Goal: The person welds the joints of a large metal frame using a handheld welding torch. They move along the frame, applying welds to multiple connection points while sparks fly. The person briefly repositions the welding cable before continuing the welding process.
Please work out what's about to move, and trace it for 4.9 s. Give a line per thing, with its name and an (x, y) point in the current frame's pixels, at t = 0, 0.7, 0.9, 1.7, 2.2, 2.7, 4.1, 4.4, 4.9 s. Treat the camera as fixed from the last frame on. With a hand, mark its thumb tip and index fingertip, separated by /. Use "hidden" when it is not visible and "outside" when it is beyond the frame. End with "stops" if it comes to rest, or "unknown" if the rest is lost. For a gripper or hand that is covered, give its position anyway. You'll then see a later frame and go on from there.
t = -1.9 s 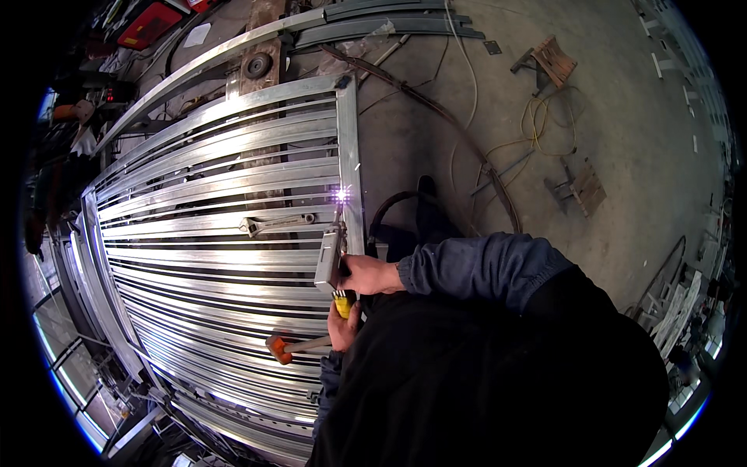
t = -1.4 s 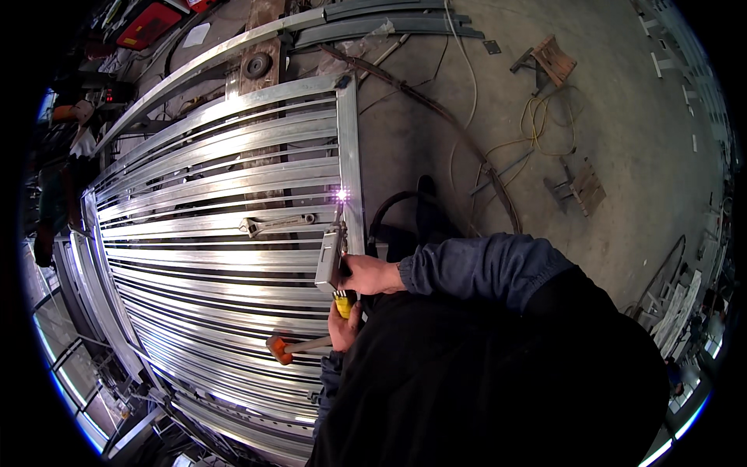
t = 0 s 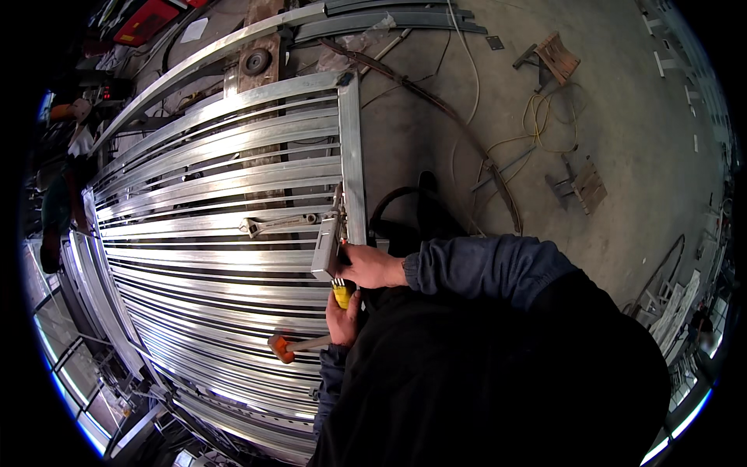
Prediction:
silver and yellow welding torch: (327, 246) (328, 243) (327, 243) (303, 283) (296, 337) (320, 337) (338, 301) stops
metal adjustable wrench: (277, 223) (277, 223) (277, 223) (277, 223) (267, 227) (281, 226) (353, 160) (354, 161) (347, 124)
left hand: (357, 292)/(349, 286) (357, 288)/(350, 283) (357, 288)/(351, 282) (349, 319)/(340, 314) (349, 349)/(337, 347) (372, 345)/(362, 347) (383, 321)/(369, 319) stops
right hand: (333, 272)/(340, 263) (333, 267)/(341, 261) (333, 266)/(341, 261) (350, 263)/(347, 253) (291, 228)/(288, 220) (303, 228)/(307, 222) (388, 165)/(375, 153) (390, 161)/(375, 150) (384, 134)/(368, 116)

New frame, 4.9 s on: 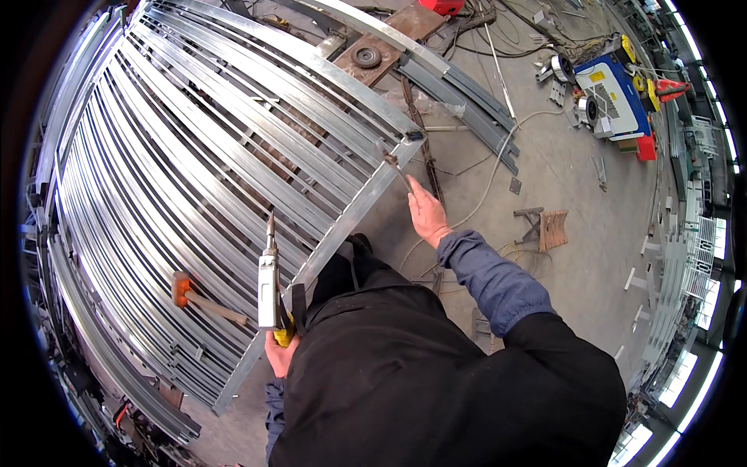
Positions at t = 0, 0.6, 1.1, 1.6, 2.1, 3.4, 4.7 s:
silver and yellow welding torch: (270, 288) (270, 286) (268, 286) (267, 285) (265, 288) (323, 270) (315, 271)
metal adjustable wrench: (399, 172) (402, 176) (409, 165) (407, 166) (368, 187) (286, 201) (286, 201)
left hand: (296, 335)/(285, 324) (294, 334)/(282, 323) (293, 333)/(282, 322) (293, 333)/(281, 321) (294, 331)/(280, 320) (318, 316)/(304, 301) (308, 316)/(299, 305)
right hand: (410, 198)/(411, 176) (412, 200)/(410, 178) (421, 188)/(421, 167) (421, 188)/(420, 167) (387, 214)/(380, 191) (317, 295)/(311, 283) (311, 295)/(306, 285)

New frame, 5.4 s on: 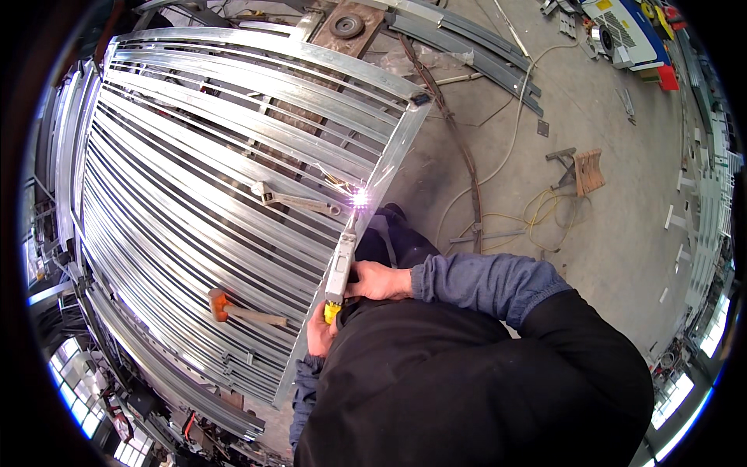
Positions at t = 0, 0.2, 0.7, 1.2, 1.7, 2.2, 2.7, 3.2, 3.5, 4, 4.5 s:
silver and yellow welding torch: (341, 266) (341, 267) (341, 266) (339, 266) (340, 266) (340, 268) (342, 249) stops
left hand: (341, 311)/(333, 300) (341, 311)/(333, 300) (342, 312)/(334, 300) (343, 313)/(334, 302) (343, 312)/(334, 300) (342, 313)/(334, 302) (342, 296)/(334, 285) stops
right hand: (338, 292)/(333, 283) (339, 292)/(333, 283) (339, 292)/(334, 284) (338, 294)/(333, 284) (337, 294)/(332, 283) (339, 296)/(335, 282) (339, 274)/(337, 260) stops

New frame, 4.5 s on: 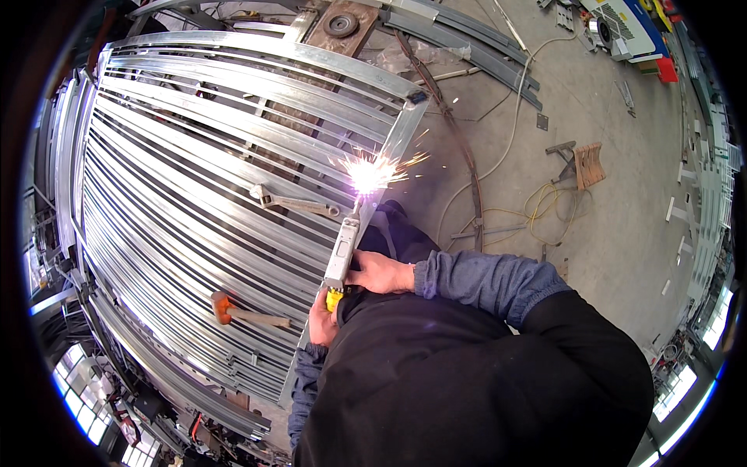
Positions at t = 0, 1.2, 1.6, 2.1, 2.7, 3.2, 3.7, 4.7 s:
silver and yellow welding torch: (342, 251) (341, 253) (341, 254) (341, 254) (340, 254) (340, 255) (345, 230) (347, 228)
right hand: (340, 279)/(334, 263) (338, 280)/(334, 265) (338, 281)/(333, 266) (337, 281)/(332, 265) (337, 280)/(332, 266) (338, 283)/(333, 269) (344, 256)/(343, 238) (345, 253)/(343, 239)

